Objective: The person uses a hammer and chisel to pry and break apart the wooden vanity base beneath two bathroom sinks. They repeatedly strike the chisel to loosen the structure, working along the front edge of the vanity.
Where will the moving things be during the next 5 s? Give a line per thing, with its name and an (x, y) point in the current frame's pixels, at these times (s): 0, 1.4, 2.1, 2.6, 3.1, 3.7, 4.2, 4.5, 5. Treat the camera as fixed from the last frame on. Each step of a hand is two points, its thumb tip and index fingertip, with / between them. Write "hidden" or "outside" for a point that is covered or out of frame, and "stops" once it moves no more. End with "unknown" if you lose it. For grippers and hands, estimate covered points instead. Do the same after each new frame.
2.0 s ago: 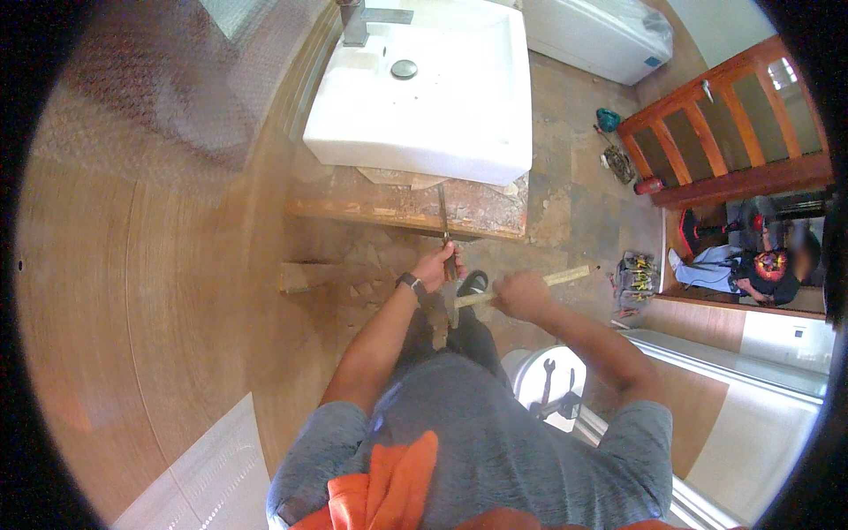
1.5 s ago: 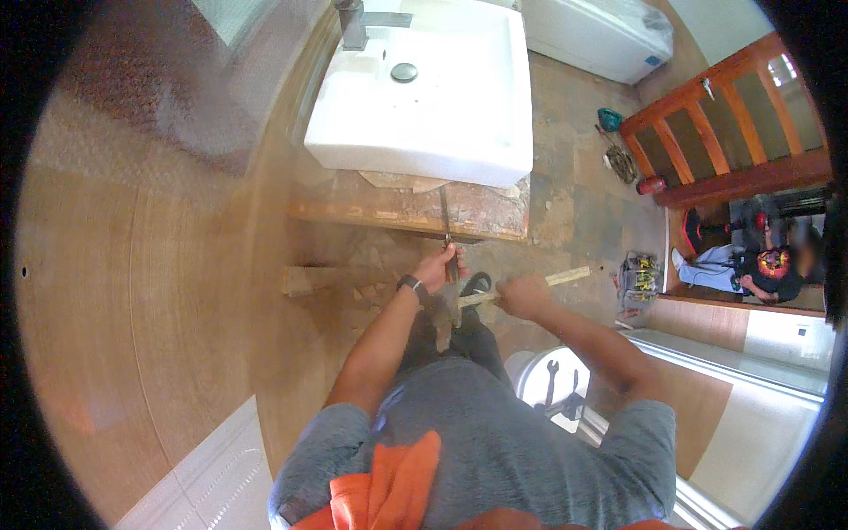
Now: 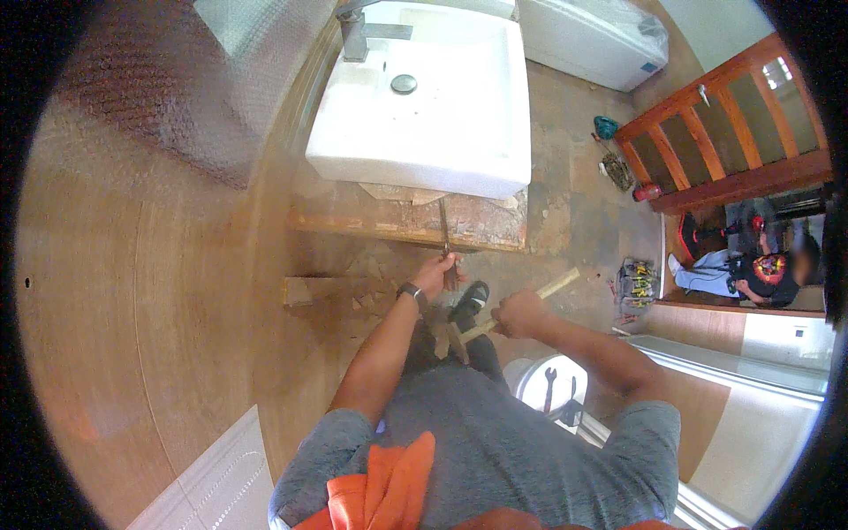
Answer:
hammer with pale wooden handle: (513, 311) (515, 313) (511, 315) (512, 298) (520, 287) (514, 297) (514, 290) (514, 289) (506, 311)

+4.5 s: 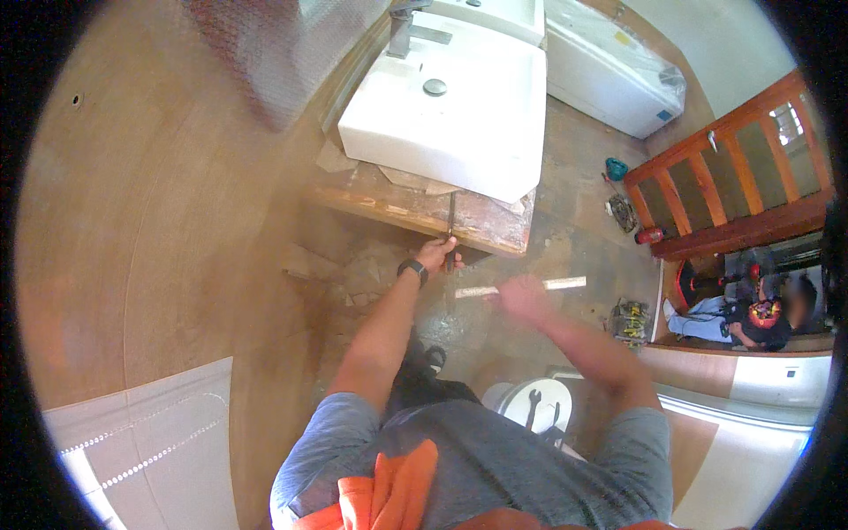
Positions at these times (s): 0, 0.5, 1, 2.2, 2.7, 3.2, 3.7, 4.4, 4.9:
hammer with pale wooden handle: (511, 289) (501, 310) (504, 304) (549, 378) (543, 393) (543, 398) (543, 405) (546, 390) (553, 364)
left hand: (452, 238)/(457, 245) (453, 238)/(458, 246) (452, 238)/(457, 245) (449, 233)/(454, 244) (450, 231)/(455, 243) (451, 229)/(457, 238) (450, 227)/(457, 241) (449, 238)/(453, 256) (449, 221)/(452, 238)
right hand: (486, 310)/(503, 306) (482, 312)/(500, 305) (482, 314)/(499, 305) (531, 367)/(544, 377) (533, 389)/(543, 399) (532, 393)/(542, 404) (534, 393)/(540, 412) (539, 382)/(543, 401) (551, 364)/(557, 380)

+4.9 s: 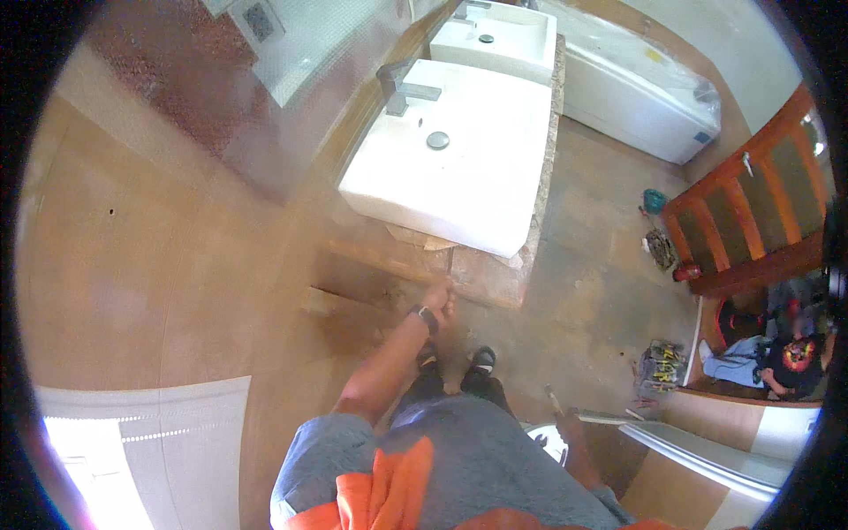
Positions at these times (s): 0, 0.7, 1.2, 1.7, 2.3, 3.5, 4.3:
hammer with pale wooden handle: (560, 413) (589, 402) (586, 399) (586, 412) (571, 383) (519, 408) (516, 410)
thin metal chisel with dark handle: (448, 274) (455, 288) (448, 289) (442, 285) (435, 331) (379, 250) (380, 246)
left hand: (451, 274)/(454, 290) (452, 293)/(461, 309) (452, 298)/(456, 314) (436, 294)/(441, 306) (431, 334)/(438, 347) (376, 254)/(382, 277) (381, 245)/(385, 261)
right hand: (558, 413)/(563, 429) (582, 394)/(592, 410) (581, 395)/(586, 411) (581, 409)/(580, 425) (565, 380)/(567, 397) (512, 403)/(518, 422) (504, 412)/(512, 425)

